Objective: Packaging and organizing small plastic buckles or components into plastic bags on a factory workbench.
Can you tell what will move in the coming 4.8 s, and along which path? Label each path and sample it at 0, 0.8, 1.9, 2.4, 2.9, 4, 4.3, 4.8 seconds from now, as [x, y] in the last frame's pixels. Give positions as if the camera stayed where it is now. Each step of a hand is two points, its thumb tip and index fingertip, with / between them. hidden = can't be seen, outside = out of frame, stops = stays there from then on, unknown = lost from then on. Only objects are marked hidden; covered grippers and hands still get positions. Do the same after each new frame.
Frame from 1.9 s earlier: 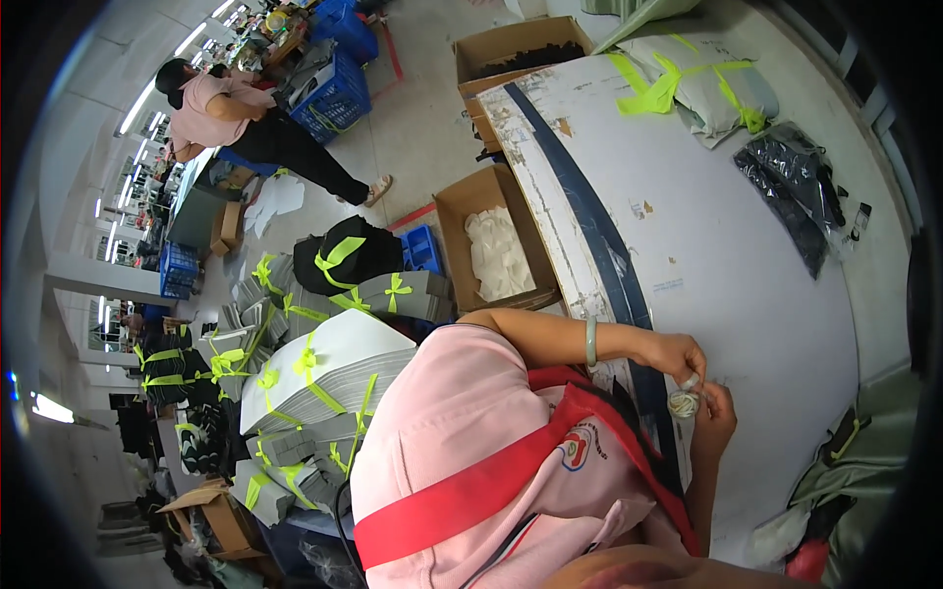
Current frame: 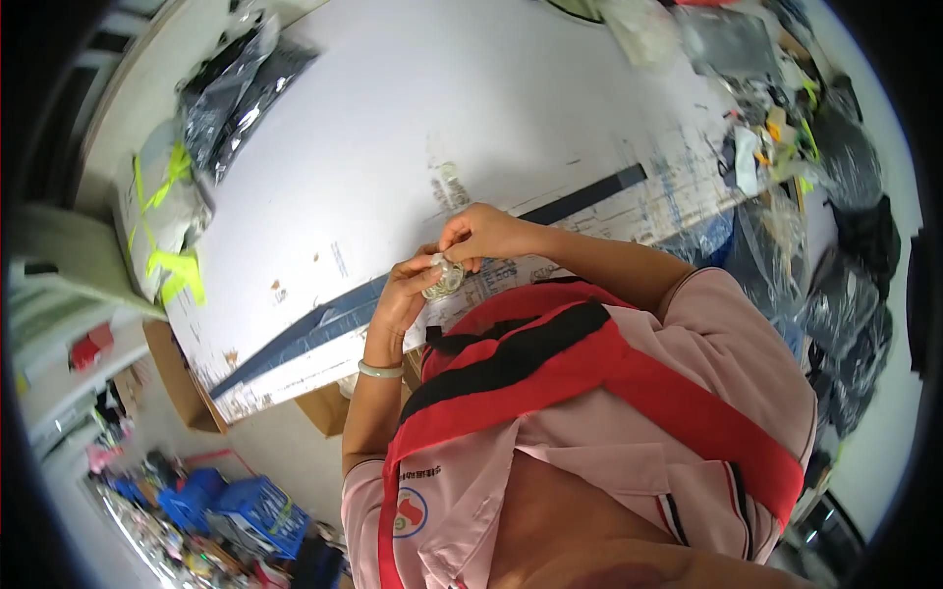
small clear plastic bag of pale components: [443, 277] [549, 208] [762, 95] [773, 115] stops
left hand: [440, 267]/[448, 256] [511, 195]/[519, 192] unknown
right hand: [449, 251]/[450, 251] [532, 202]/[537, 199] [769, 104]/[769, 105] [653, 164]/[647, 159] [642, 174]/[640, 166] [651, 168]/[645, 160] [650, 165]/[645, 157] [647, 174]/[643, 163]

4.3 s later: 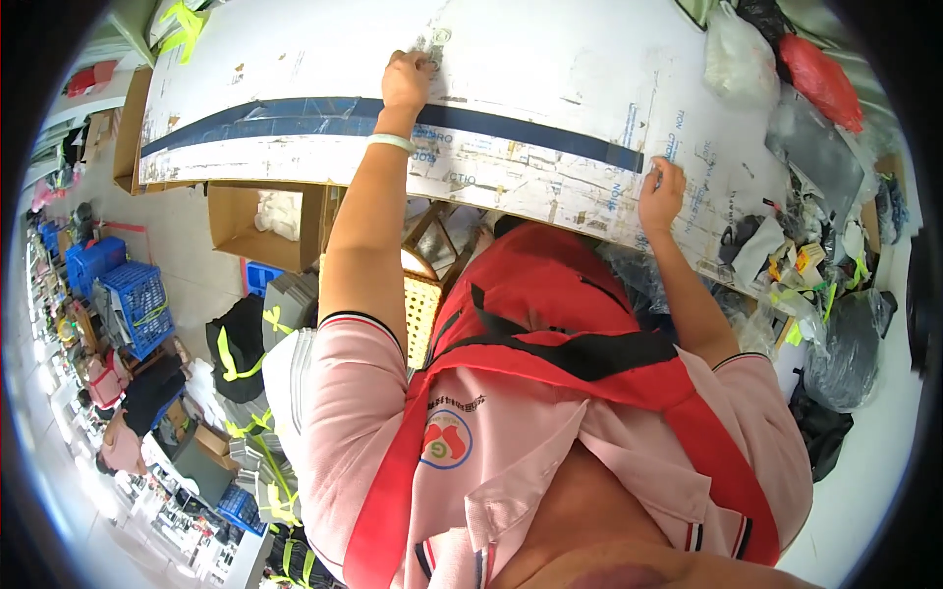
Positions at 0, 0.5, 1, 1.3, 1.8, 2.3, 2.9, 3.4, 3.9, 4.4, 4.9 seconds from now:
small clear plastic bag of pale components: [816, 230] [816, 230] [816, 230] [816, 230] [816, 230] [816, 230] [816, 230] [809, 214] [808, 203] [651, 146] [650, 140]
small pale coiled ring: [426, 62] [431, 57] [436, 53] [439, 50] [442, 67] [445, 84] [556, 114] [633, 112] [608, 161] hidden hidden
left hand: [429, 65]/[427, 61] [427, 38]/[426, 41] [414, 41]/[411, 43] [433, 47]/[441, 45] [456, 92]/[452, 91] [441, 80]/[449, 83] [553, 85]/[566, 101] [639, 91]/[648, 99] [633, 143]/[638, 152] [634, 145]/[630, 139] [623, 137]/[620, 137]
right hand: [656, 173]/[655, 162] [647, 179]/[650, 166] [635, 177]/[640, 164] [646, 179]/[646, 165] [647, 175]/[646, 163] [647, 168]/[646, 159] [674, 173]/[671, 166] [799, 211]/[806, 215] [800, 214]/[802, 214] [639, 141]/[634, 143] [628, 135]/[631, 132]

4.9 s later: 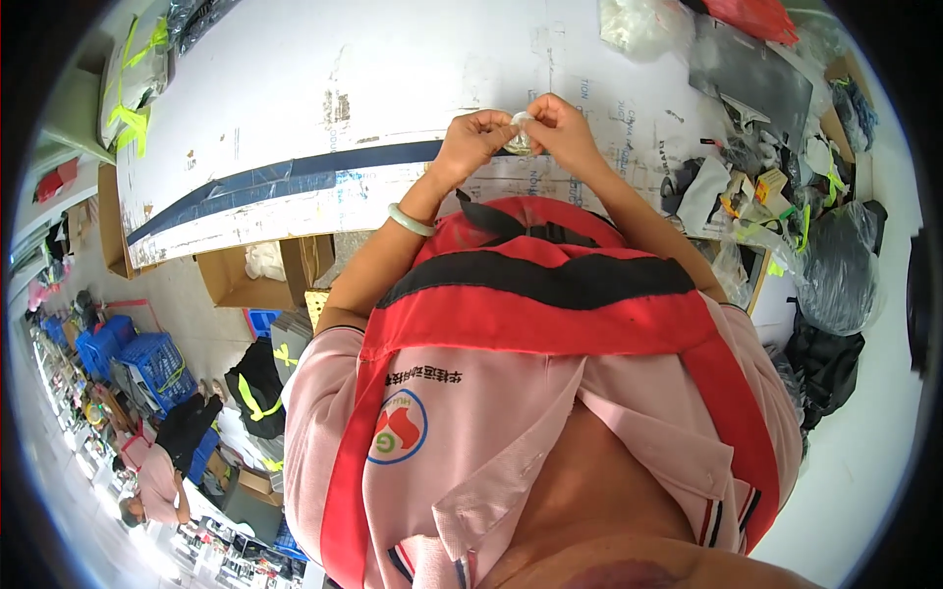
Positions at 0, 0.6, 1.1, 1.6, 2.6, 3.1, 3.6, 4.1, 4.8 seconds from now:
small clear plastic bag of pale components: [519, 135] [508, 138] [507, 128] [488, 144] [477, 148] [483, 157] [455, 134] [472, 153] [475, 159]
left hand: [516, 130]/[515, 129] [501, 129]/[503, 132] [506, 146]/[509, 140] [503, 132]/[502, 137] [480, 146]/[477, 140] [482, 138]/[479, 136] [458, 120]/[452, 122] [472, 131]/[475, 135] [471, 143]/[474, 142]
right hand: [521, 125]/[524, 122] [516, 136]/[518, 131] [522, 120]/[521, 122] [552, 83]/[551, 72] [494, 133]/[495, 133] [495, 124]/[498, 124] [488, 113]/[490, 111] [486, 125]/[487, 133] [494, 111]/[496, 118]

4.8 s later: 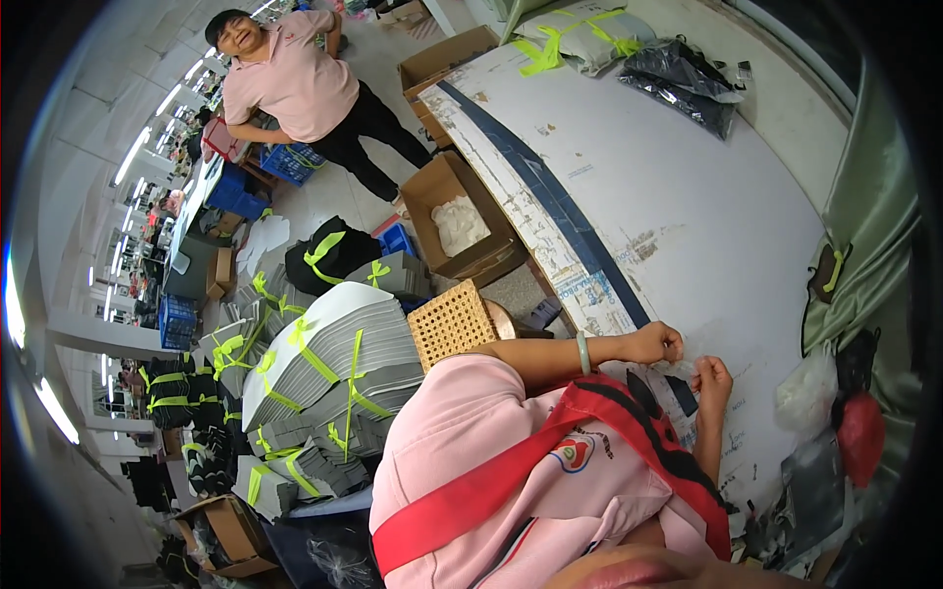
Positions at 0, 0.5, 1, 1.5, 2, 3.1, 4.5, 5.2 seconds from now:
small clear plastic bag of pale components: [682, 368] [670, 356] [671, 359] [676, 361] [668, 354] [666, 350] [702, 338] [655, 369]
left hand: [675, 358]/[676, 359] [670, 345]/[664, 348] [666, 354]/[656, 356] [679, 343]/[684, 359] [678, 322]/[664, 337] [670, 347]/[680, 325] [680, 373]/[687, 368] [644, 388]/[646, 377]
right hand: [703, 359]/[697, 363] [692, 355]/[688, 364] [689, 355]/[692, 351] [684, 356]/[687, 348] [680, 357]/[681, 350] [680, 360]/[680, 354] [707, 327]/[702, 323] [651, 382]/[653, 335]

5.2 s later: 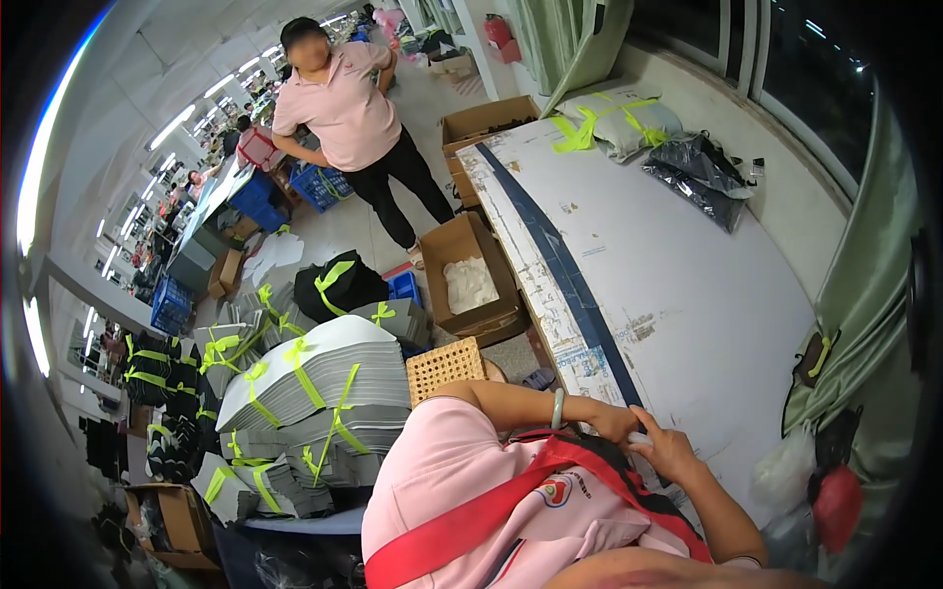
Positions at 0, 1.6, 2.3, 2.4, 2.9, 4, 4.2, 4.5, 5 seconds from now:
small clear plastic bag of pale components: [639, 437] [646, 422] [654, 410] [654, 411] [662, 456] [635, 429] [637, 423] [641, 416] [644, 408]
left hand: [626, 455]/[630, 445] [637, 428]/[629, 430] [641, 406]/[644, 404] [643, 406]/[646, 403] [670, 433]/[673, 436] [638, 419]/[644, 419] [636, 415]/[646, 413] [638, 411]/[649, 409] [643, 398]/[650, 399]
right hand: [634, 449]/[641, 405] [656, 425]/[652, 440] [664, 413]/[649, 417] [664, 413]/[649, 416] [647, 431]/[642, 437] [651, 423]/[650, 433] [651, 420]/[650, 431] [655, 411]/[651, 422] [646, 406]/[647, 409]

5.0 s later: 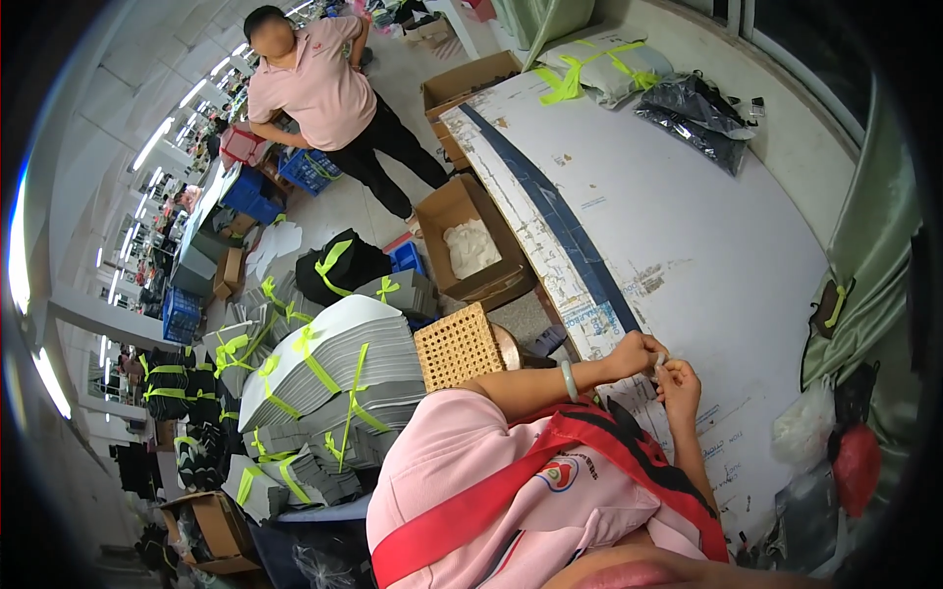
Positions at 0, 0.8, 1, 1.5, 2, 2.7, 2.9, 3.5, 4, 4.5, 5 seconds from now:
small clear plastic bag of pale components: [659, 368] [649, 378] [648, 381] [650, 373] [654, 375] [652, 377] [654, 375] [655, 383] [656, 397] [671, 403] [743, 508]
left hand: [657, 357]/[664, 358] [654, 367]/[654, 365] [655, 367]/[658, 367] [658, 364]/[657, 367] [649, 385]/[656, 374] [643, 386]/[653, 370] [646, 386]/[655, 367] [648, 389]/[660, 363] [642, 385]/[648, 374] [609, 371]/[606, 374] [609, 353]/[613, 356]
right hand: [661, 367]/[661, 369] [663, 374]/[665, 371] [665, 372]/[666, 371] [668, 369]/[666, 368] [667, 377]/[664, 377] [664, 381]/[663, 381] [662, 380]/[666, 372] [654, 389]/[655, 379] [660, 395]/[662, 388] [670, 405]/[677, 401] [742, 509]/[744, 511]

